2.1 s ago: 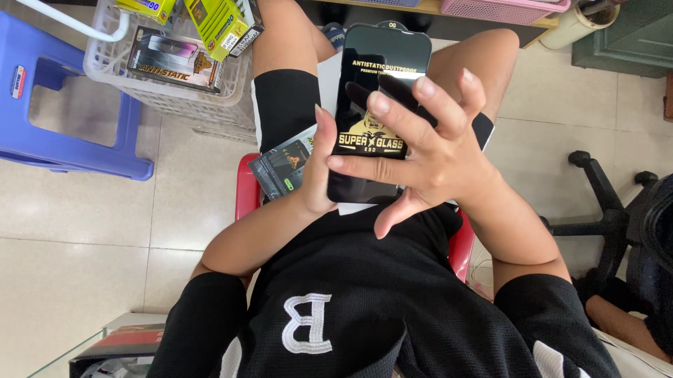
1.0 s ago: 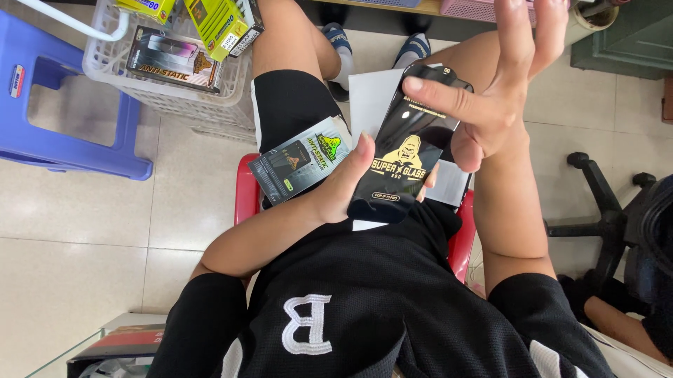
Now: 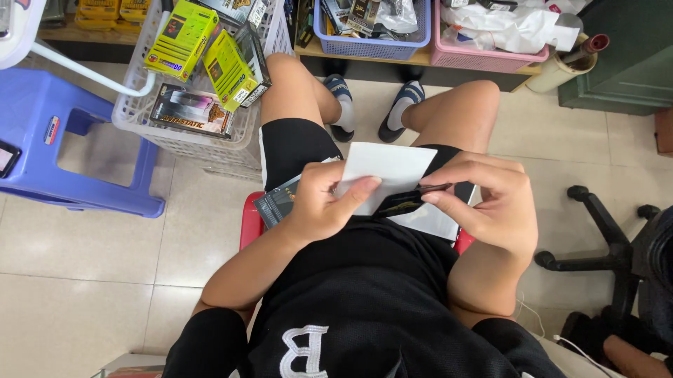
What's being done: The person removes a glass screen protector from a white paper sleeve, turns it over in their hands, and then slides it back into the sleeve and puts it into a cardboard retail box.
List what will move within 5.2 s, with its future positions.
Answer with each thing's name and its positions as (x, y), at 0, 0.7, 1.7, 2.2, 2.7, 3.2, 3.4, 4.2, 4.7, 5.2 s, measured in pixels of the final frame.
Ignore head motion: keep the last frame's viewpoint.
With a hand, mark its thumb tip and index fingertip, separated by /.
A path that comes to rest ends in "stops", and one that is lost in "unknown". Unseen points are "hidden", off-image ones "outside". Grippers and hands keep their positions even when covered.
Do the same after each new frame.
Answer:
black glass screen protector: (408, 200) (522, 185) (434, 165) (402, 161) (388, 159) hidden hidden hidden hidden hidden
white paper sleeve: (384, 175) (384, 181) (392, 177) (383, 177) (372, 175) (381, 173) (387, 167) (402, 171) (399, 202) (391, 195)
silver cardboard retail box: (280, 202) (280, 202) (280, 202) (280, 202) (280, 202) (280, 202) (280, 202) (338, 174) (334, 187) (330, 190)
left hand: (375, 183)/(381, 174) (380, 184)/(374, 169) (388, 181)/(388, 170) (383, 176)/(384, 168) (377, 170)/(380, 161) (381, 176)/(379, 162) (354, 192)/(353, 164) (336, 204)/(323, 145) (333, 214)/(325, 174) (336, 215)/(331, 181)
right hand: (432, 193)/(436, 180) (594, 190)/(606, 185) (479, 160)/(520, 149) (428, 163)/(454, 153) (399, 174)/(410, 166) (396, 176)/(398, 149) (400, 167)/(399, 153) (439, 176)/(455, 171) (434, 204)/(454, 196) (428, 194)/(446, 185)

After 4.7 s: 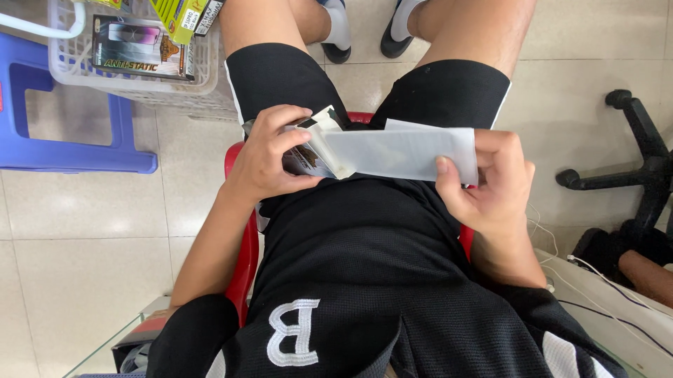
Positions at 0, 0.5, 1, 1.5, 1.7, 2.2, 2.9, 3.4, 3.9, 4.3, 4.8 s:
white paper sleeve: (400, 153) (389, 146) (367, 156) hidden hidden hidden hidden hidden hidden hidden hidden
black glass screen protector: hidden hidden hidden hidden hidden hidden hidden hidden (495, 223) (380, 158) (326, 104)
white paper sleeve: (412, 125) (412, 125) (412, 125) (412, 125) (426, 149) (436, 140) (388, 192) (389, 178) (378, 163) (366, 148) (309, 190)
silver cardboard retail box: (309, 149) (308, 151) (319, 153) (334, 137) (320, 141) (265, 176) stops
left hand: (324, 171)/(304, 128) (328, 171)/(313, 135) (341, 175)/(330, 128) (350, 178)/(339, 102) (336, 174)/(330, 95) (369, 169)/(359, 74) (400, 217)/(423, 162) (395, 201)/(413, 161) (364, 185)/(432, 144) (338, 159)/(429, 131) (282, 101)/(381, 88)
right hand: (443, 153)/(469, 142) (436, 140)/(459, 128) (383, 182)/(396, 136) (430, 156)/(448, 108) (444, 156)/(479, 109) (481, 123)/(496, 112) (427, 169)/(433, 165) (425, 176)/(423, 163) (570, 175)/(551, 159) (440, 105)/(443, 96) (402, 185)/(383, 99)

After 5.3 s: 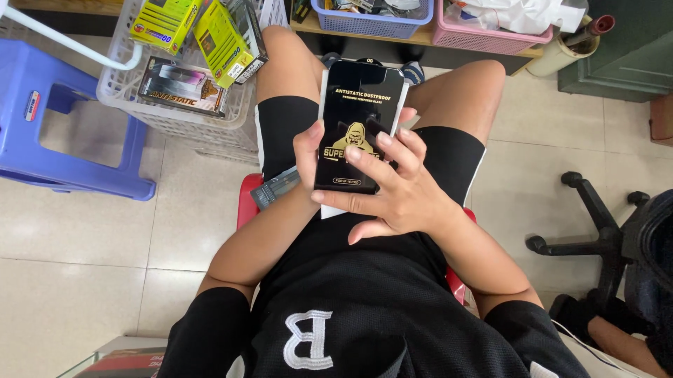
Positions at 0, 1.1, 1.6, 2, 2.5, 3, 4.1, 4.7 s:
black glass screen protector: (355, 128) (390, 143) (396, 146) (405, 148) (406, 143) (405, 143) (518, 121) (455, 124)
white paper sleeve: (328, 158) (363, 163) (370, 153) (382, 130) (374, 124) (360, 167) (391, 145) (398, 136)
left hand: (311, 117)/(387, 106) (353, 122)/(404, 141) (361, 120)/(425, 141) (375, 126)/(427, 143) (374, 124)/(424, 139) (377, 114)/(392, 100) (387, 139)/(367, 83) (392, 136)/(367, 77)
right hand: (347, 247)/(321, 202) (427, 196)/(368, 129) (448, 155)/(396, 90) (461, 84)/(434, 59) (435, 100)/(438, 86) (428, 92)/(425, 87) (598, 132)/(619, 102) (515, 127)/(552, 114)

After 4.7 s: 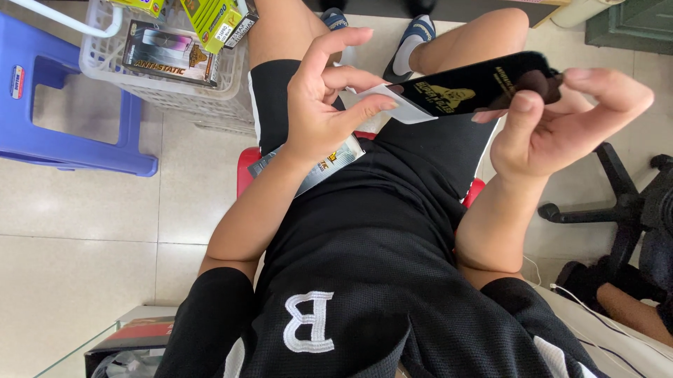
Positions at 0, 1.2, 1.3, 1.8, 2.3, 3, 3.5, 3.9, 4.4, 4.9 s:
black glass screen protector: (463, 91) (408, 94) (405, 94) hidden hidden hidden hidden hidden hidden hidden
white paper sleeve: (397, 107) (382, 121) (379, 120) (376, 111) (391, 116) (398, 123) (441, 147) (427, 167) (415, 164) hidden
silver cardboard retail box: (321, 164) (321, 164) (321, 164) (321, 164) (321, 164) (331, 153) (337, 155) (333, 168) (338, 167) (343, 161)
left hand: (391, 107)/(361, 37) (396, 126)/(389, 115) (394, 125)/(390, 112) (393, 119)/(386, 106) (395, 128)/(388, 106) (351, 177)/(348, 116) (356, 178)/(340, 121) (360, 192)/(340, 147) (358, 190)/(350, 142) (360, 187)/(350, 131)
right hand: (534, 93)/(580, 75) (427, 102)/(452, 86) (421, 106)/(445, 94) (401, 122)/(413, 100) (389, 127)/(396, 97) (416, 128)/(439, 130) (461, 155)/(483, 127) (451, 176)/(473, 153) (430, 173)/(452, 154) (382, 191)/(397, 134)

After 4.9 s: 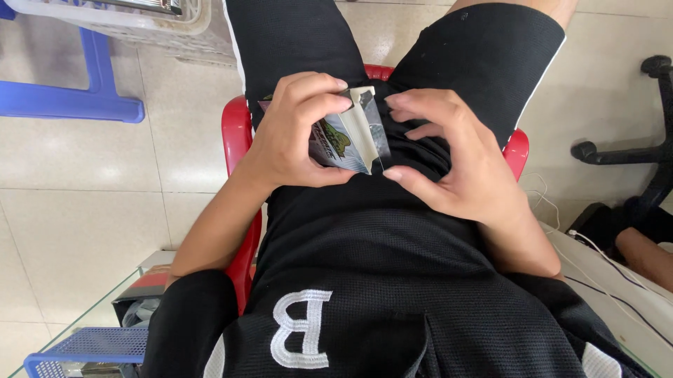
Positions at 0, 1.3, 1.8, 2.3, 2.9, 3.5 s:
silver cardboard retail box: (336, 133) (320, 129) (322, 138) stops
left hand: (359, 163)/(341, 99) (359, 162)/(361, 134) (365, 169)/(360, 132) (367, 169)/(363, 131) (366, 168)/(369, 137) (360, 174)/(366, 146)
right hand: (385, 177)/(405, 106) (375, 144)/(369, 111) (377, 147)/(380, 102) (381, 142)/(391, 98) (382, 149)/(390, 94) (373, 154)/(387, 95)

